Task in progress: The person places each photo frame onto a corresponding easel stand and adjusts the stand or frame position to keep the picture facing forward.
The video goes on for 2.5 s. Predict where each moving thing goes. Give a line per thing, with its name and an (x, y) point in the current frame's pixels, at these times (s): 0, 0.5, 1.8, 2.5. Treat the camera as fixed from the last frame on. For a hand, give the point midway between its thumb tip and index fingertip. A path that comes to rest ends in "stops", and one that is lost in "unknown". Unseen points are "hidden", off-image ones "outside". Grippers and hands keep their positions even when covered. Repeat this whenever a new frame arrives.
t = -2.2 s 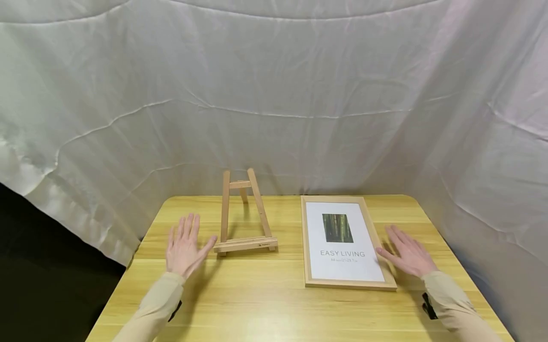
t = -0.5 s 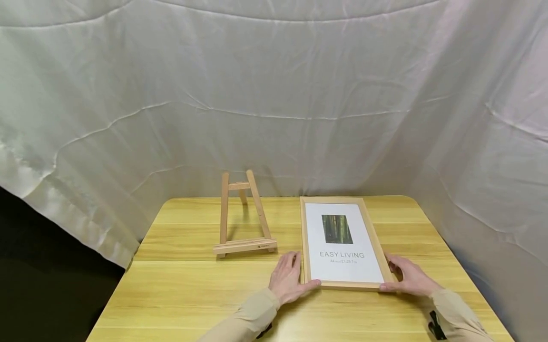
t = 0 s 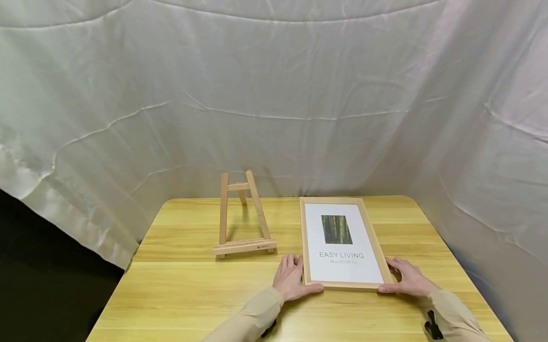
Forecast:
wooden photo frame with forest picture: (341, 241) (341, 242) (336, 226) (330, 210)
left hand: (313, 272) (313, 272) (306, 261) (296, 249)
right hand: (382, 274) (382, 273) (375, 261) (369, 251)

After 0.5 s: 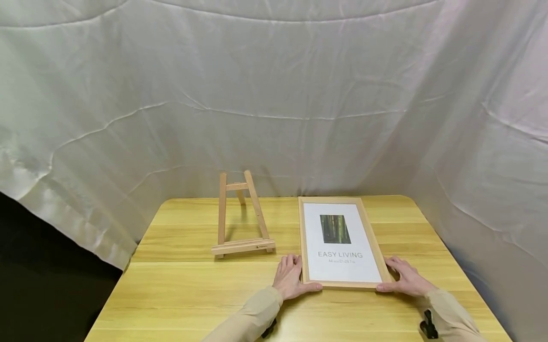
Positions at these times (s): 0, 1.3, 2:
wooden photo frame with forest picture: (339, 241) (334, 226) (328, 210)
left hand: (312, 272) (304, 261) (295, 249)
right hand: (380, 273) (373, 260) (367, 250)

